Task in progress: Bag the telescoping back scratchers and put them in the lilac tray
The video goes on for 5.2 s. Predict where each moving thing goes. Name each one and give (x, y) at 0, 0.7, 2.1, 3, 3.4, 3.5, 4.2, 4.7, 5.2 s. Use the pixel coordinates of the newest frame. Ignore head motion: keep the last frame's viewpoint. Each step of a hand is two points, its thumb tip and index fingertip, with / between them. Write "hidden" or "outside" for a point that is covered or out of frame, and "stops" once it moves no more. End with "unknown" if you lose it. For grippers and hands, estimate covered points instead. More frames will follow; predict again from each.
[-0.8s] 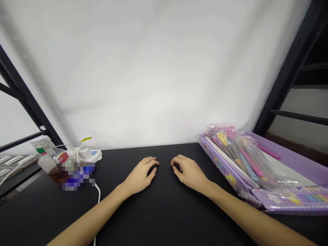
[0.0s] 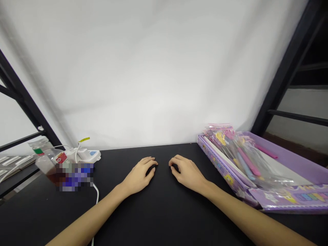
pink telescoping back scratcher: (239, 150) hidden (158, 151) (171, 154) (176, 152) (177, 152) (190, 149) (167, 150) (187, 154)
clear plastic sleeve bag: (238, 149) hidden (156, 148) (151, 151) (153, 153) (155, 153) (166, 192) (149, 204) (144, 199)
small pink label card: hidden hidden (126, 134) (119, 137) (121, 143) (121, 142) (146, 147) (158, 156) (175, 158)
left hand: (155, 168)/(159, 166) (186, 163)/(193, 157) (162, 147)/(160, 147) (133, 146)/(136, 148) (139, 146)/(139, 145) (139, 147)/(140, 145) (153, 152)/(153, 152) (164, 161)/(165, 156) (152, 155)/(144, 145)
right hand: (173, 167)/(170, 168) (196, 145)/(193, 146) (187, 155)/(184, 151) (180, 150)/(186, 149) (187, 144)/(194, 147) (188, 143)/(195, 147) (180, 151)/(179, 149) (163, 156)/(159, 154) (175, 156)/(182, 157)

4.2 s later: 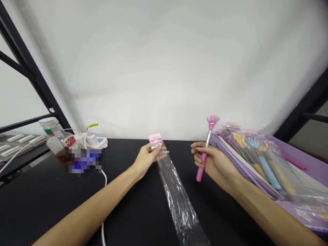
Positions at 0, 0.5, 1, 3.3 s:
pink telescoping back scratcher: (207, 148) (178, 145) (199, 152) (221, 147)
clear plastic sleeve bag: (174, 189) (155, 198) (150, 192) (214, 174)
small pink label card: (155, 140) (168, 151) (185, 155) hidden
left hand: (163, 145)/(163, 146) (174, 157)/(175, 151) (161, 149)/(152, 137) (200, 157)/(202, 151)
right hand: (195, 148)/(192, 146) (173, 151)/(169, 148) (185, 153)/(193, 155) (215, 145)/(210, 142)

